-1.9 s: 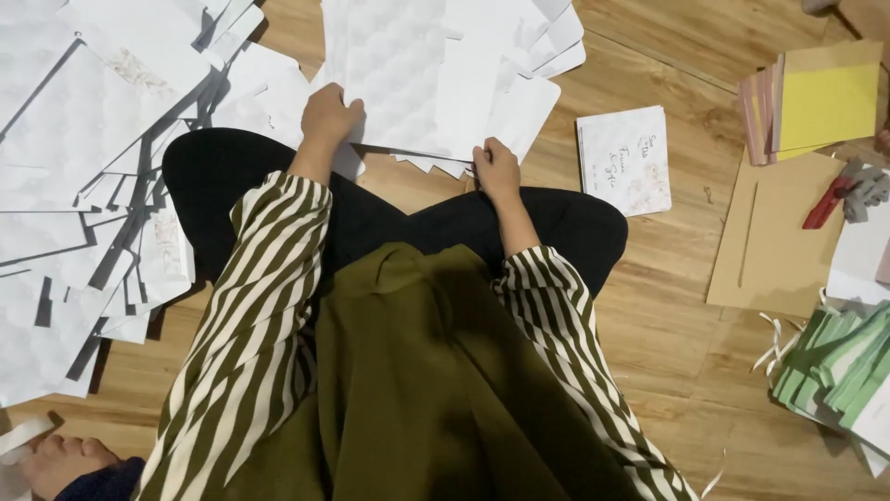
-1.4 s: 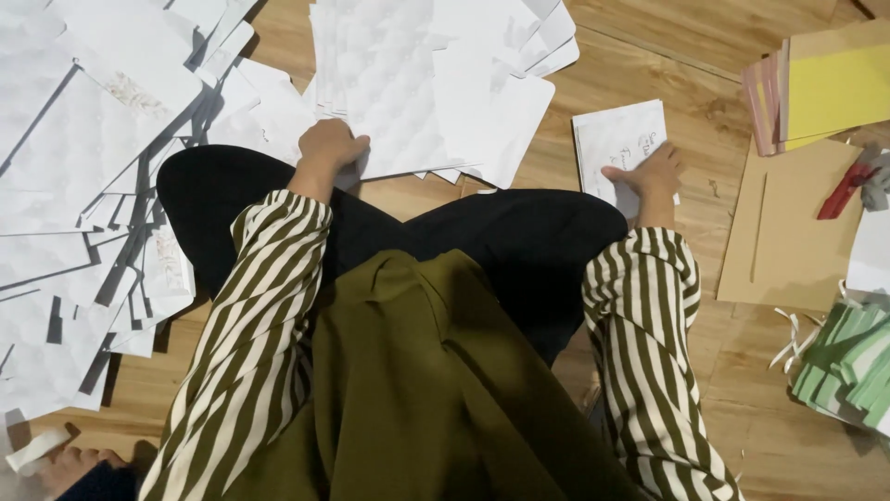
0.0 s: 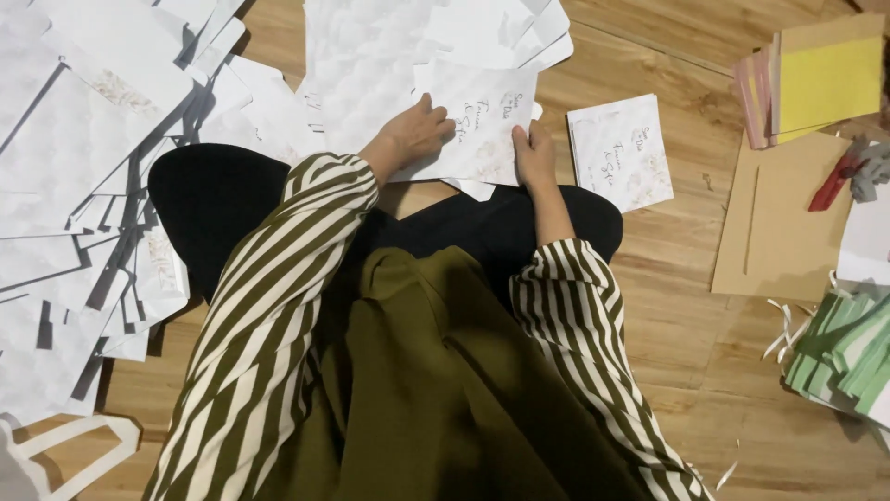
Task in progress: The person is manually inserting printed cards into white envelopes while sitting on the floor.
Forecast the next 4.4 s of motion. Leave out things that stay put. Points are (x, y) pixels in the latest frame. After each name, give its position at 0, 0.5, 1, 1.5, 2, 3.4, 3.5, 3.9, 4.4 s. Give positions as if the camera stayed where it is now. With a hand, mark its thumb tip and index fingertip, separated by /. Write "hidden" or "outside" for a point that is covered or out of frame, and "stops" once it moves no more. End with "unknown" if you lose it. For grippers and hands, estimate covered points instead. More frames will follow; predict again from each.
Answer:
printed floral invitation card: (476, 122) (491, 114) (480, 120) (489, 139) (767, 106) (467, 135) (466, 137) hidden hidden
white embossed envelope: (389, 118) (368, 124) (381, 133) (412, 135) (462, 145) (412, 133) (410, 133) (431, 129) (459, 116)
left hand: (429, 141)/(433, 133) (406, 145)/(408, 151) (418, 153)/(425, 161) (432, 165)/(435, 172) (449, 163)/(457, 163) (441, 163)/(448, 169) (440, 160)/(446, 166) (469, 154)/(468, 160) (412, 132)/(403, 108)
right hand: (517, 133)/(518, 132) (527, 123)/(525, 132) (518, 128)/(519, 135) (527, 138)/(530, 149) (783, 148)/(778, 151) (510, 143)/(511, 142) (496, 143)/(500, 142) (484, 146)/(475, 144) (493, 141)/(489, 140)

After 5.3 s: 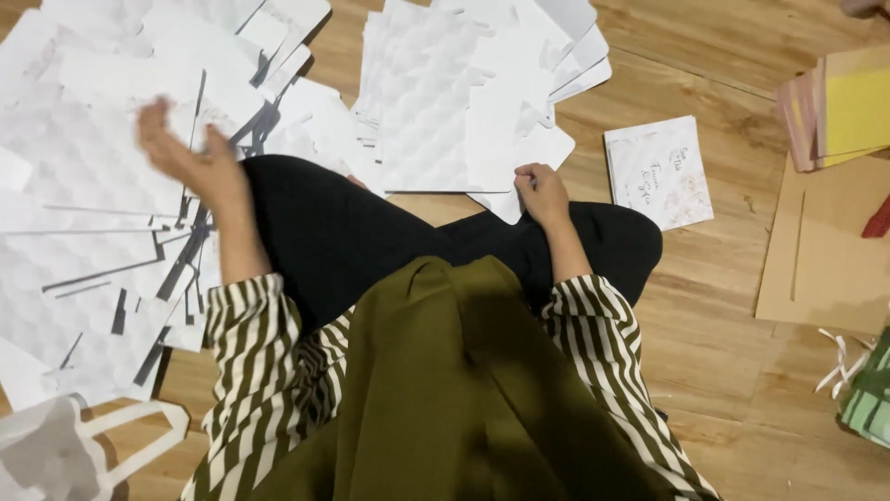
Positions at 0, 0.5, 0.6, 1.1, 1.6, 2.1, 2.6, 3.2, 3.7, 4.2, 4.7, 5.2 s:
printed floral invitation card: (658, 174) (658, 174) (658, 174) (656, 151) (555, 82) (484, 167) (523, 120) (498, 146) (490, 139) (523, 134) (529, 149) (532, 143)
white embossed envelope: (448, 118) (448, 118) (448, 118) (448, 118) (448, 118) (448, 118) (428, 140) (399, 165) (407, 167) (422, 150) (438, 151) (449, 147)
left hand: (208, 136)/(159, 100) (452, 211)/(473, 180) (450, 209)/(473, 178) (453, 205)/(469, 177) (450, 206)/(466, 180) (418, 170)/(445, 155) (424, 163)/(438, 163) (440, 181)/(433, 183) (443, 182)/(439, 184) (455, 176)/(448, 177) (464, 176)/(461, 179) (473, 170)/(469, 174)
right hand: (520, 180)/(519, 175) (646, 186)/(707, 160) (650, 205)/(712, 177) (668, 191)/(718, 159) (598, 120)/(594, 126) (526, 181)/(532, 176) (548, 167)/(551, 161) (557, 157)/(561, 151) (538, 137)/(541, 132) (588, 133)/(590, 130) (582, 166)/(586, 166) (588, 158)/(587, 157)

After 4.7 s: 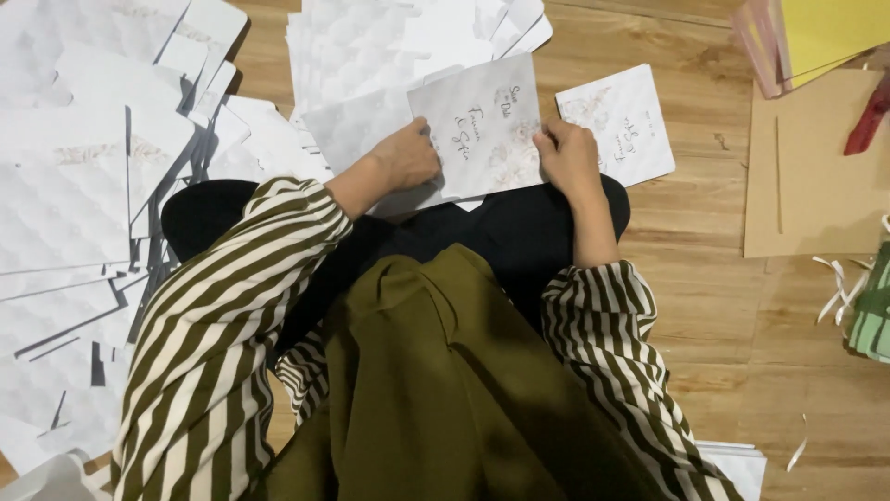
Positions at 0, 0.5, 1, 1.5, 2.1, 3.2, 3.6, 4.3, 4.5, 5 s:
white embossed envelope: (375, 145) (383, 139) (377, 138) (380, 134) (388, 138) (393, 145) (420, 150) (327, 54) (114, 69) (75, 173)
left hand: (418, 165)/(416, 169) (426, 158)/(423, 163) (423, 157)/(424, 163) (426, 155)/(429, 160) (431, 161)/(429, 166) (438, 164)/(441, 170) (456, 170)/(458, 173) (296, 89)/(295, 100) (67, 109)/(87, 66) (130, 145)/(36, 120)
right hand: (537, 139)/(541, 138) (542, 130)/(541, 129) (541, 126)/(541, 119) (539, 133)/(539, 127) (543, 137)/(547, 128) (523, 150)/(519, 153) (480, 165)/(469, 167) (549, 127)/(565, 104) (591, 155)/(645, 123) (599, 165)/(659, 145)

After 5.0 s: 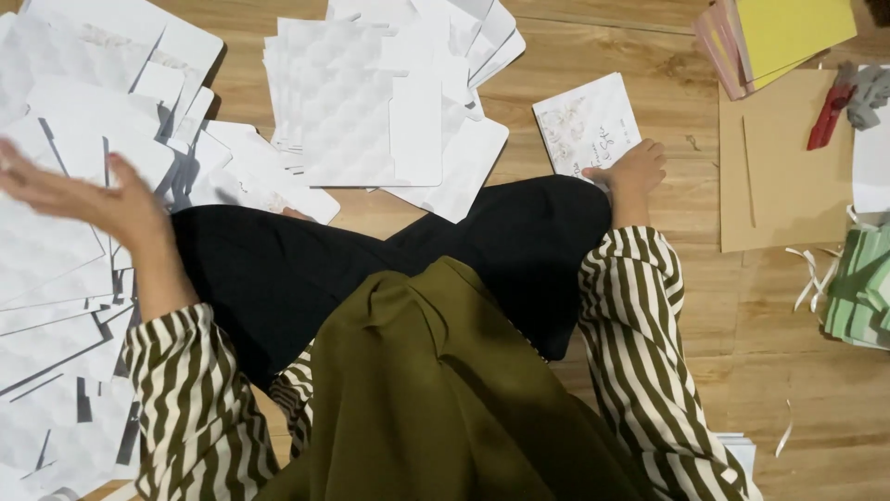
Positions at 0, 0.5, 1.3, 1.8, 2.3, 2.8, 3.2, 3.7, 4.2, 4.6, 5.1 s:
printed floral invitation card: (588, 128) (598, 129) (612, 121) (609, 110) (652, 96) (631, 117) (592, 124) (590, 131) (581, 78) (434, 146) (446, 131)
white embossed envelope: (369, 118) (369, 118) (369, 118) (369, 118) (369, 118) (369, 118) (369, 118) (369, 118) (369, 118) (352, 127) (356, 122)
left hand: (106, 171)/(4, 151) (376, 190)/(383, 153) (416, 216)/(429, 188) (412, 214)/(428, 188) (416, 206)/(429, 181) (412, 215)/(426, 191) (414, 216)/(430, 193) (416, 217)/(430, 193) (405, 164)/(415, 147) (361, 156)/(324, 117) (382, 154)/(407, 148)
right hand: (585, 171)/(642, 151) (656, 135)/(665, 131) (564, 151)/(595, 116) (575, 141)/(549, 112) (657, 81)/(658, 74) (686, 107)/(694, 95) (591, 163)/(642, 128) (594, 164)/(646, 132) (631, 88)/(637, 72) (478, 154)/(484, 165) (499, 144)/(499, 151)

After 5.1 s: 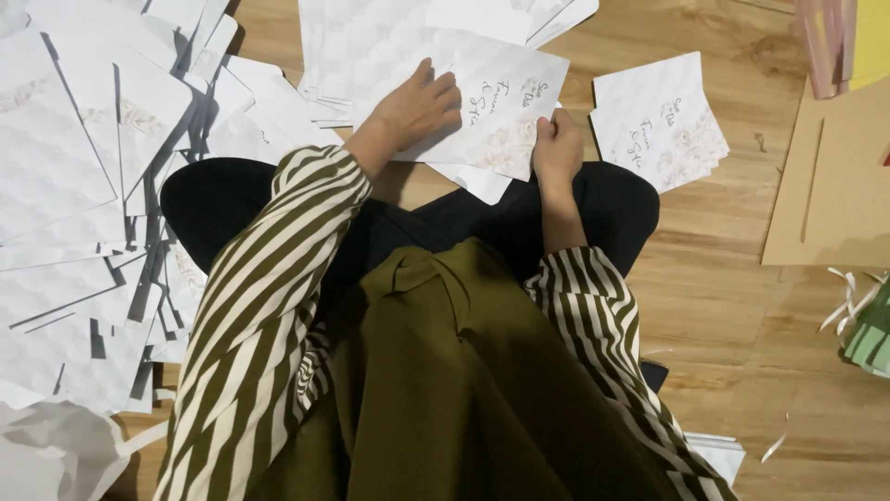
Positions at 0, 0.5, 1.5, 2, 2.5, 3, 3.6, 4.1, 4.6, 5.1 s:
printed floral invitation card: (494, 103) (511, 103) (480, 115) (473, 135) (472, 143) hidden hidden hidden hidden hidden
white embossed envelope: (403, 86) (406, 105) (360, 122) (392, 142) (425, 143) (486, 120) (383, 44) hidden hidden hidden
printed floral invitation card: (656, 121) (656, 121) (656, 121) (656, 121) (656, 121) (656, 121) (656, 121) (656, 121) (656, 121) (676, 113)
left hand: (416, 116)/(444, 113) (395, 158)/(445, 117) (406, 145)/(404, 144) (430, 169)/(426, 172) (462, 170)/(456, 173) (460, 131)/(448, 78) (335, 87)/(327, 69) (97, 149)/(6, 186) (383, 161)/(382, 125) (373, 153)/(368, 125)
right hand: (546, 124)/(545, 131) (558, 121)/(556, 127) (542, 118)/(538, 116) (513, 130)/(510, 133) (486, 149)/(487, 157) (514, 142)/(509, 141) (527, 133)/(528, 120) (491, 155)/(491, 141) (615, 109)/(646, 86) (650, 160)/(714, 137)

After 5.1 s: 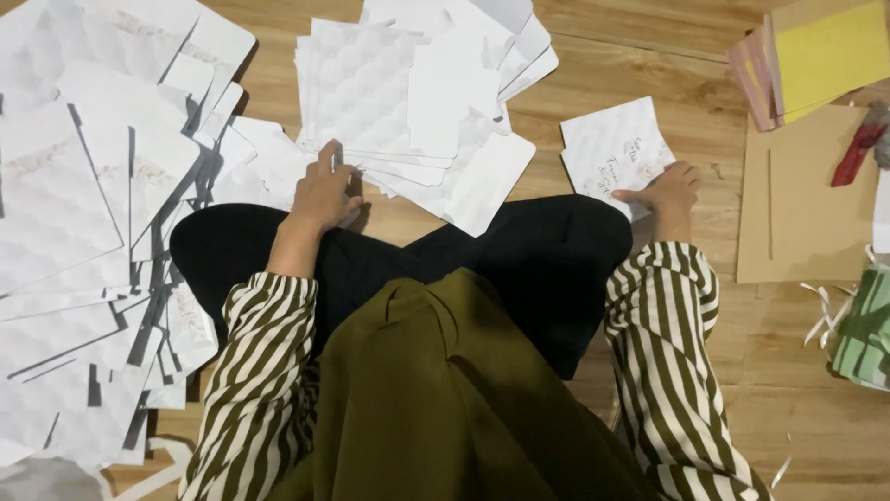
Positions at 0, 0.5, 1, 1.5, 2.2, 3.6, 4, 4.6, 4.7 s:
printed floral invitation card: (619, 156) (650, 95) (443, 184) (440, 184) (432, 183) hidden hidden hidden hidden
left hand: (357, 201)/(351, 176) (353, 197)/(352, 169) (356, 197)/(353, 181) (372, 207)/(379, 186) (297, 500)/(282, 489) (273, 442)/(265, 431) (285, 447)/(279, 436) (301, 445)/(300, 431) (302, 444)/(301, 429)
right hand: (616, 194)/(672, 171) (687, 135)/(695, 114) (486, 181)/(494, 183) (483, 188)/(496, 180) (479, 185)/(491, 184) (634, 25)/(635, 20) (616, 61)/(616, 58) (545, 15)/(545, 14) (538, 29)/(538, 28)

